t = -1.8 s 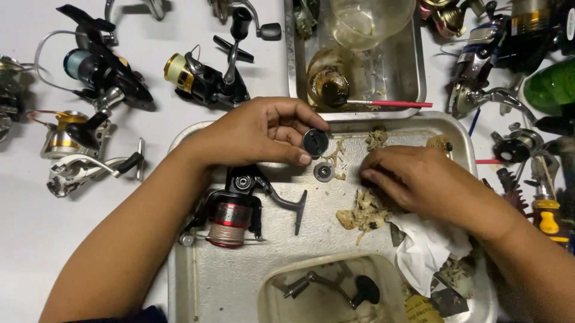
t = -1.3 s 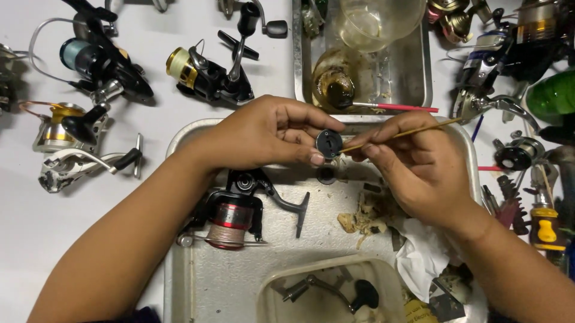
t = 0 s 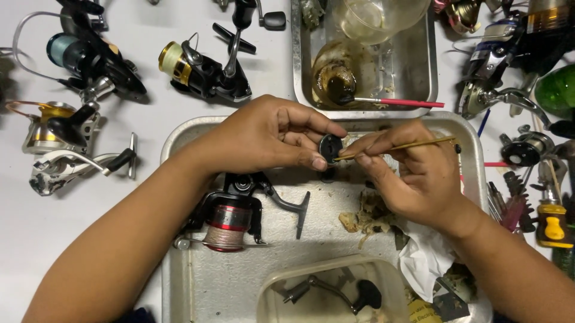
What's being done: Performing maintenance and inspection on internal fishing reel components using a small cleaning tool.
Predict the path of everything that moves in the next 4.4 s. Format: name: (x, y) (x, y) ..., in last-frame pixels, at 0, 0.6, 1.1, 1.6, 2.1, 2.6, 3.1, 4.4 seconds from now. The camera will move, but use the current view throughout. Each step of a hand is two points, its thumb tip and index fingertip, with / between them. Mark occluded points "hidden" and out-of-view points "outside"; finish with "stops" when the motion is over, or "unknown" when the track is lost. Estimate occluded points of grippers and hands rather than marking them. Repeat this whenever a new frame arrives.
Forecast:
small round black reel cap: (331, 148) (332, 140) (330, 139) (329, 137) (330, 137) (332, 142) (332, 150) (334, 151)
thin wooden stick: (394, 149) (401, 154) (397, 169) (400, 171) (401, 162) (398, 153) (386, 159) (400, 174)
left hand: (322, 169)/(343, 135) (324, 161)/(340, 125) (322, 161)/(335, 124) (322, 158)/(330, 124) (323, 161)/(331, 124) (323, 162)/(340, 128) (326, 168)/(344, 140) (323, 164)/(344, 136)
right hand: (361, 158)/(374, 151) (367, 157)/(388, 155) (362, 166)/(386, 170) (368, 164)/(391, 162) (370, 157)/(396, 158) (360, 158)/(376, 151) (357, 167)/(367, 158) (358, 174)/(381, 171)

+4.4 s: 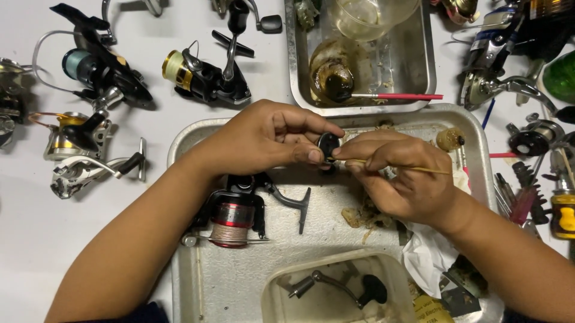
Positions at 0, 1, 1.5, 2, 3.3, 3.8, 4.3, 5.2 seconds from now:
thin wooden stick: (394, 166) (391, 164) (392, 161) (393, 169) (367, 183) (361, 181) (347, 181) (341, 171)
left hand: (318, 159)/(340, 132) (321, 156)/(335, 124) (320, 151)/(336, 120) (319, 154)/(335, 122) (318, 164)/(335, 125) (321, 169)/(329, 135) stops
right hand: (353, 168)/(374, 164) (353, 167)/(378, 162) (353, 164)/(378, 159) (353, 168)/(379, 167) (333, 165)/(335, 147) (332, 167)/(334, 155) (332, 171)/(332, 162) (342, 168)/(337, 162)

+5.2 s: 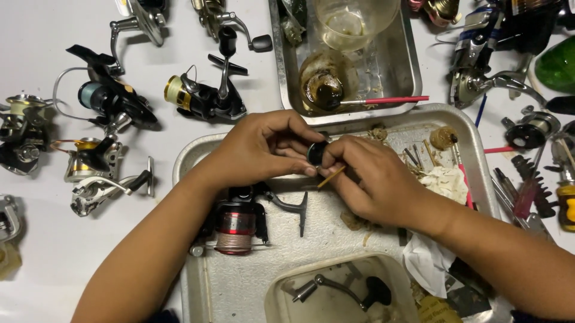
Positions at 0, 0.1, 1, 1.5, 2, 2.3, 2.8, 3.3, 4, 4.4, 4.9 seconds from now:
thin wooden stick: (333, 175) (338, 172) (392, 142) (384, 160) (386, 166) (387, 170) (386, 168) (382, 168) (383, 172) stops
left hand: (312, 175)/(319, 142) (310, 172)/(318, 139) (311, 168)/(329, 129) (311, 168)/(327, 131) stops
right hand: (334, 172)/(328, 166) (332, 165)/(337, 156) (350, 151)/(359, 146) (341, 162)/(348, 159) (339, 164)/(349, 161) (337, 166)/(348, 165) (336, 167)/(348, 167) (334, 167)/(345, 165) stops

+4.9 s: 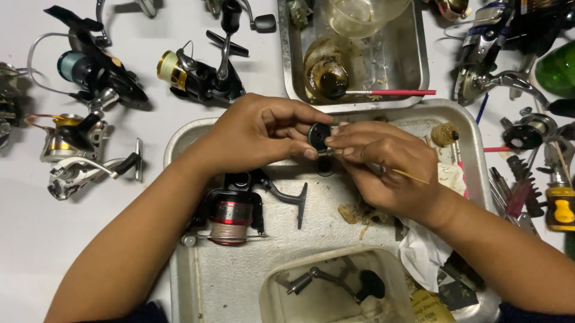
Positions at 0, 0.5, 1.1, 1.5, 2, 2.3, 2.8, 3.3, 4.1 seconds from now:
small round black reel cap: (319, 136) (318, 125) (323, 134) (322, 139) (323, 140) (323, 140) (322, 138) stops
thin wooden stick: (392, 170) (406, 129) (400, 117) (388, 122) (385, 118) (388, 119) (387, 127) (388, 126) (384, 128)
left hand: (313, 157)/(332, 122) (313, 148)/(329, 104) (317, 155)/(335, 113) (318, 160)/(334, 122) (318, 162)/(335, 124) (320, 163)/(334, 123) (317, 160)/(330, 121) (317, 160)/(329, 121) (315, 150)/(334, 118)
right hand: (337, 161)/(351, 161) (365, 137)/(378, 128) (358, 131)/(374, 118) (348, 133)/(356, 126) (344, 135)/(356, 129) (344, 137)/(356, 130) (345, 138)/(355, 133) (344, 138)/(357, 134) (344, 138)/(351, 132)

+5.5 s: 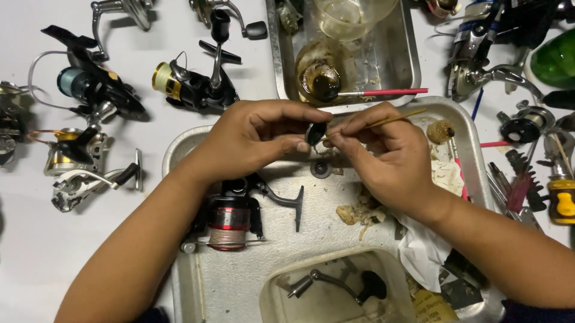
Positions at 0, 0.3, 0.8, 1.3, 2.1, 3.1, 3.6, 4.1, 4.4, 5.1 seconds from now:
thin wooden stick: (375, 125) (375, 124) (375, 127) (375, 122) (368, 139) (371, 138) (372, 135) (373, 136) (373, 126) (367, 131)
right hand: (335, 139)/(343, 133) (338, 134)/(344, 130) (334, 140)/(341, 135) (336, 134)/(344, 129) (329, 148)/(335, 144) (331, 147)/(340, 145) (331, 146)/(338, 141) (330, 145)/(340, 142) (334, 136)/(341, 129) (327, 137)/(334, 133)

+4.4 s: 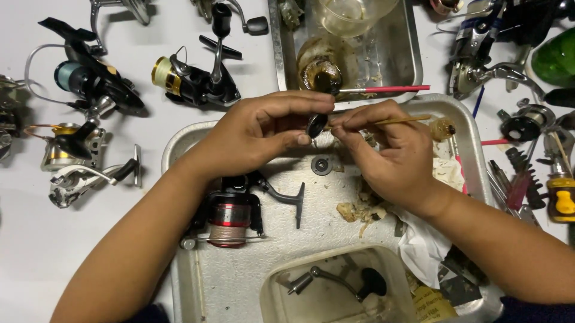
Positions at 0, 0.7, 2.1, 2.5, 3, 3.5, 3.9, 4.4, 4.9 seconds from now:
right hand: (337, 132)/(344, 126) (330, 134)/(337, 130) (340, 139)/(349, 131) (346, 126)/(358, 121) (340, 131)/(350, 124) (332, 135)/(337, 132) (339, 129)/(347, 125) stops

